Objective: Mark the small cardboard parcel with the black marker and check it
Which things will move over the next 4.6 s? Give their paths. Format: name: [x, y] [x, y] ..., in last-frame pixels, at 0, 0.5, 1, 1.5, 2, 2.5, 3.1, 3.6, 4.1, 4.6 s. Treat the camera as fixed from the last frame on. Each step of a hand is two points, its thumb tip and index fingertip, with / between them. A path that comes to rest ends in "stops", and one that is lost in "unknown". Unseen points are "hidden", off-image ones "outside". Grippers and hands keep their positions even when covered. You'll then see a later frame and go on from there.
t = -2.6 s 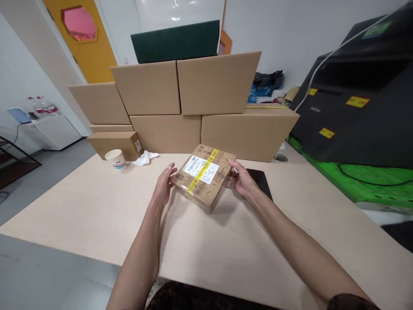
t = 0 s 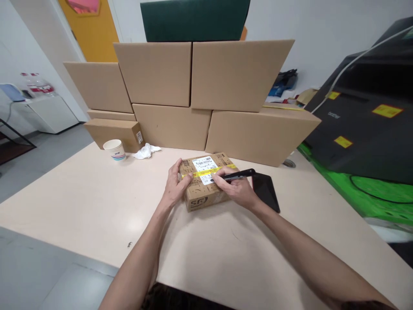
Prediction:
small cardboard parcel with yellow tape: [208, 180] [208, 180] [213, 180] [213, 180] [211, 181] [205, 184] [192, 182] stops
black marker pen: [235, 175] [241, 172] [244, 226] [234, 233] stops
smartphone with red case: [267, 191] [267, 191] [267, 191] [263, 188] [265, 189] [266, 186] [223, 188] stops
left hand: [190, 174]/[180, 160] [190, 173]/[180, 160] [190, 174]/[181, 159] [191, 169]/[176, 159] [190, 169]/[175, 159] [187, 175]/[176, 159] [229, 203]/[225, 179] [228, 202]/[221, 178] [228, 201]/[226, 180] [229, 200]/[231, 196]
right hand: [215, 174]/[219, 183] [220, 170]/[225, 179] [247, 211]/[236, 218] [253, 190]/[263, 182] [252, 185]/[277, 176] [265, 179]/[271, 181] [232, 183]/[233, 173] [234, 182]/[236, 176] [235, 181]/[236, 176] [239, 180]/[238, 176]

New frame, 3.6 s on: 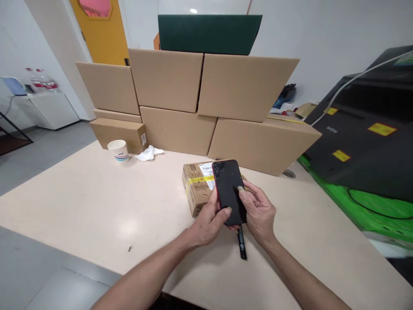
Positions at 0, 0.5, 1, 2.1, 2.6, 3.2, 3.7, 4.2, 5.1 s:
small cardboard parcel with yellow tape: [201, 186] [201, 186] [201, 186] [201, 186] [201, 186] [201, 186] [201, 186] [201, 186] [220, 174]
smartphone with red case: [230, 192] [230, 192] [231, 192] [242, 201] [276, 204] [272, 207] [271, 207] [267, 208] [284, 210]
left hand: [234, 209]/[225, 184] [235, 207]/[230, 187] [236, 207]/[236, 203] [240, 215]/[240, 210] [244, 219]/[242, 211] [244, 220]/[244, 216] [245, 220]/[246, 217] [204, 189]/[204, 179] [179, 164]/[186, 160]
right hand: [240, 189]/[240, 183] [241, 188]/[240, 183] [245, 187]/[242, 183] [252, 195]/[252, 187] [280, 197]/[287, 201] [274, 203]/[280, 201] [274, 203]/[284, 199] [265, 192]/[264, 188] [250, 169]/[239, 168]

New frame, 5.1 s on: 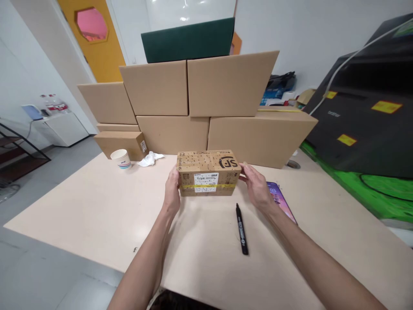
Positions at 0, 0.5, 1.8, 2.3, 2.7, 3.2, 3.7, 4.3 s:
small cardboard parcel with yellow tape: [208, 172] [212, 176] [206, 163] [207, 155] [200, 175] [245, 169] [223, 165] [223, 163]
left hand: [174, 167]/[183, 162] [171, 167]/[181, 168] [190, 173]/[177, 162] [192, 179]/[177, 158] [173, 171]/[159, 155] [200, 179]/[197, 171] [215, 200]/[198, 167] [215, 199]/[200, 171]
right hand: [245, 164]/[235, 165] [251, 161]/[240, 167] [237, 168]/[232, 172] [231, 171]/[227, 175] [241, 169]/[234, 165] [255, 188]/[250, 158] [262, 161]/[262, 146] [245, 162]/[235, 161]

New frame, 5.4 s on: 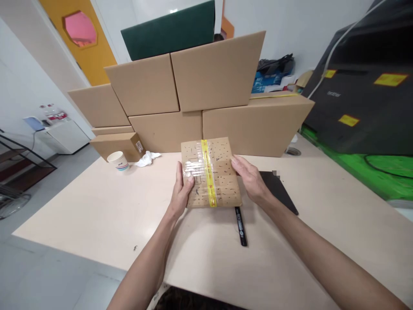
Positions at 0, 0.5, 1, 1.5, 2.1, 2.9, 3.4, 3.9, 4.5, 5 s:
small cardboard parcel with yellow tape: [210, 172] [212, 175] [224, 183] [226, 181] [203, 171] [204, 164] [204, 161] [202, 154] [203, 155] [201, 158]
left hand: [192, 175]/[183, 160] [186, 171]/[195, 171] [188, 178]/[197, 180] unknown
right hand: [231, 159]/[223, 154] [239, 154]/[228, 152] [264, 143]/[247, 144] [257, 173]/[244, 163] [233, 158]/[222, 161] [219, 169]/[211, 172] [230, 162]/[213, 177] [239, 153]/[216, 168] [228, 163]/[216, 171] [214, 185]/[213, 171]

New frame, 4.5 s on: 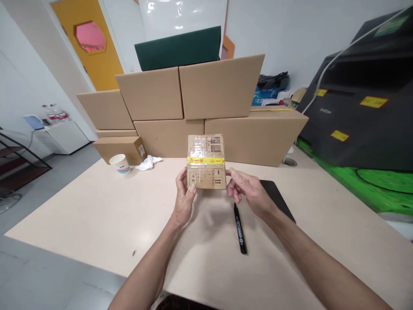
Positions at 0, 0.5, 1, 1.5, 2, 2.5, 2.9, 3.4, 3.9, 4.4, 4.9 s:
small cardboard parcel with yellow tape: [206, 161] [204, 164] [193, 164] [215, 171] [228, 179] [227, 179] [229, 183] [226, 177] stops
black marker pen: [240, 228] [240, 228] [240, 228] [239, 229] [266, 237] [291, 229] [280, 243] [274, 265] [246, 241] [245, 244] [293, 281]
left hand: [194, 184]/[187, 166] [212, 199]/[180, 169] [206, 190]/[175, 173] [207, 205]/[184, 170] [213, 212]/[199, 177] [214, 211]/[196, 175] [216, 214]/[201, 179] [213, 209]/[197, 176] stops
right hand: [231, 170]/[218, 177] [217, 190]/[215, 177] [207, 209]/[209, 181] [253, 237]/[228, 231] [254, 231]/[258, 238] [269, 217]/[268, 209] [248, 212]/[241, 210] [258, 229]/[248, 232] [249, 235]/[232, 234] [250, 233]/[240, 239] [258, 229]/[252, 229]

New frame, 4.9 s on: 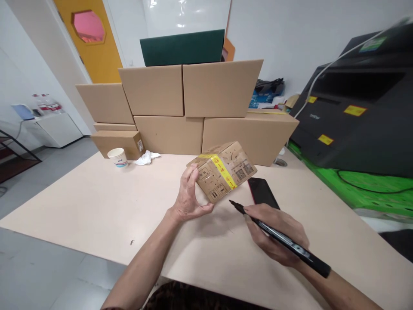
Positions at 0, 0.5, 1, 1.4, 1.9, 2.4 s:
black marker pen: [279, 239] [253, 232] [243, 232] [237, 235] stops
left hand: [212, 202]/[197, 170] [212, 202]/[198, 172] [212, 204]/[201, 172] [209, 198]/[200, 168] [208, 196]/[197, 167] [205, 192]/[187, 157]
right hand: [250, 218]/[245, 217] [235, 213]/[227, 210] [248, 226]/[227, 223] [253, 197]/[262, 186] [250, 196]/[272, 181] [258, 193]/[262, 189]

